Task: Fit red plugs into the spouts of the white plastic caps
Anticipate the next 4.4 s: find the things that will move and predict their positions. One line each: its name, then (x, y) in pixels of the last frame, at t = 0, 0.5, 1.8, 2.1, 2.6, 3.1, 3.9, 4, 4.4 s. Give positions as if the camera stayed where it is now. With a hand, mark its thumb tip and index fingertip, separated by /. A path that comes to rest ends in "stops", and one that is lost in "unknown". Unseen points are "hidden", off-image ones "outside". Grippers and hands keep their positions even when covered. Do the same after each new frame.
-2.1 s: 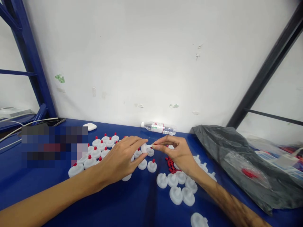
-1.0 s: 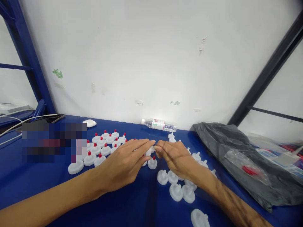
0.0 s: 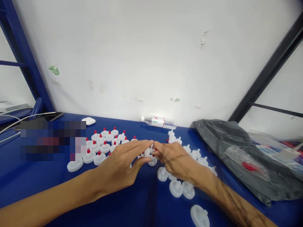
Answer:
white plastic spout cap: (148, 153) (160, 138) (156, 152) stops
white plastic spout cap: hidden hidden (172, 140) (160, 136) (144, 148) (143, 150) (143, 149) (141, 143) (144, 146)
small red plug: hidden hidden hidden hidden hidden hidden (162, 138) (158, 134) (152, 141)
left hand: (150, 156)/(156, 144) (149, 158)/(155, 146) (147, 163)/(156, 164) (149, 154)/(155, 135) (147, 150)/(152, 141) (146, 152)/(154, 141) (146, 151)/(153, 142) (145, 148)/(154, 140) (148, 149)/(148, 142)
right hand: (157, 153)/(154, 156) (163, 136)/(173, 148) (172, 139)/(172, 140) (164, 131)/(161, 134) (162, 139)/(161, 137) (169, 146)/(169, 148) (164, 138)/(162, 139) (160, 136)/(157, 136) (153, 142)/(150, 142)

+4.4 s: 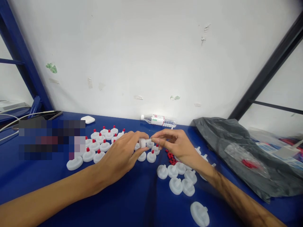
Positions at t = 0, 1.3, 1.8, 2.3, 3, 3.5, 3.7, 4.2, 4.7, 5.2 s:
white plastic spout cap: (143, 143) (146, 146) (148, 151) (151, 141) (157, 142) (161, 146) stops
white plastic spout cap: hidden hidden hidden hidden hidden hidden hidden (172, 135) (163, 140) (147, 148)
small red plug: (152, 139) hidden hidden hidden hidden (163, 140) stops
left hand: (148, 147)/(147, 140) (150, 149)/(155, 138) (152, 156)/(155, 142) (149, 149)/(152, 135) (147, 155)/(155, 147) (146, 155)/(154, 151) (146, 156)/(154, 152) (146, 156)/(153, 153) (146, 155)/(154, 150) (149, 153)/(154, 143)
right hand: (153, 140)/(150, 140) (154, 144)/(157, 155) (154, 147)/(155, 158) (158, 138)/(160, 144) (160, 139)/(160, 140) (169, 137)/(170, 135) (172, 141)/(173, 139) (174, 137)/(174, 137) unknown

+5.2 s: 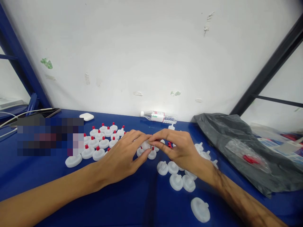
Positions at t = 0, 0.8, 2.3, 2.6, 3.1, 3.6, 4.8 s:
right hand: (152, 143)/(149, 143) (162, 143)/(162, 146) (171, 150)/(164, 151) (171, 150)/(163, 151) (172, 147)/(163, 149) (168, 146)/(166, 147) (169, 148)/(166, 145)

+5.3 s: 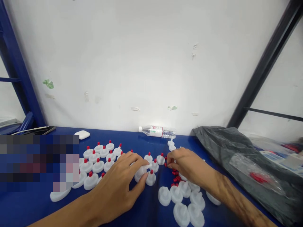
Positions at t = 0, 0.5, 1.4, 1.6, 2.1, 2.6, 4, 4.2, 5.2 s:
white plastic spout cap: (143, 170) (141, 171) (141, 166) (141, 167) (141, 168) (142, 164) (159, 179) stops
white plastic spout cap: (164, 195) (164, 195) (164, 195) (164, 195) (164, 195) (164, 195) (164, 195) (164, 195) (158, 198)
small red plug: (166, 164) (162, 163) (151, 159) (150, 159) (148, 164) hidden (161, 171) stops
left hand: (144, 172)/(151, 168) (143, 173)/(150, 169) (143, 170)/(152, 164) (142, 170)/(149, 166) (143, 174)/(147, 171) (142, 171)/(146, 156) (146, 183)/(155, 179) (149, 192)/(159, 183) (153, 206)/(161, 201)

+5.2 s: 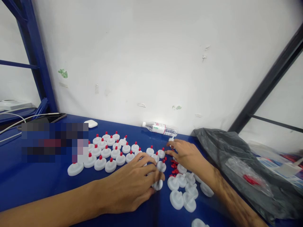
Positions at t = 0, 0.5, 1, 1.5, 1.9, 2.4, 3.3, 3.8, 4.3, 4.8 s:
white plastic spout cap: (158, 183) (155, 173) (152, 167) (150, 160) (146, 160) (146, 158) (148, 149) (148, 153) (150, 158) (149, 162)
small red plug: hidden hidden (169, 151) (161, 150) (157, 152) (154, 149) (157, 148) (157, 152) hidden hidden
left hand: (154, 187)/(162, 185) (152, 178)/(161, 174) (150, 171)/(159, 165) (148, 164)/(156, 157) (149, 163)/(154, 158) (149, 161)/(151, 158) (149, 154)/(148, 144) (150, 157)/(151, 147) (150, 165)/(154, 153) (148, 165)/(153, 157)
right hand: (167, 151)/(168, 148) (169, 152)/(167, 153) (172, 148)/(171, 152) (161, 150)/(161, 151) (158, 153)/(157, 154) (155, 151)/(154, 150) (156, 150)/(156, 148) (157, 152)/(157, 155) (158, 155)/(159, 167) (156, 157)/(159, 170)

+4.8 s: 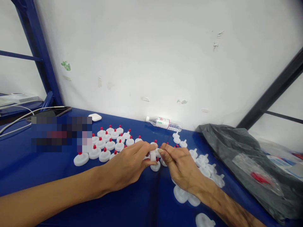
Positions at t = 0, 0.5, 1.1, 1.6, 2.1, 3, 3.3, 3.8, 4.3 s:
white plastic spout cap: (153, 155) (152, 154) (154, 160) (155, 166) (154, 174) (157, 167) stops
left hand: (153, 158)/(158, 150) (153, 159)/(157, 150) (158, 165)/(157, 159) (161, 171)/(156, 167) (158, 175)/(165, 168) (152, 172)/(158, 175) (149, 170)/(157, 173) (151, 172)/(159, 169) (152, 173)/(159, 169)
right hand: (161, 150)/(164, 163) (161, 154)/(163, 162) (162, 152)/(166, 165) (159, 156)/(159, 166) (171, 138)/(174, 142) (170, 143)/(171, 146) (166, 142)/(168, 142) (168, 146)/(168, 147) (167, 147)/(169, 151)

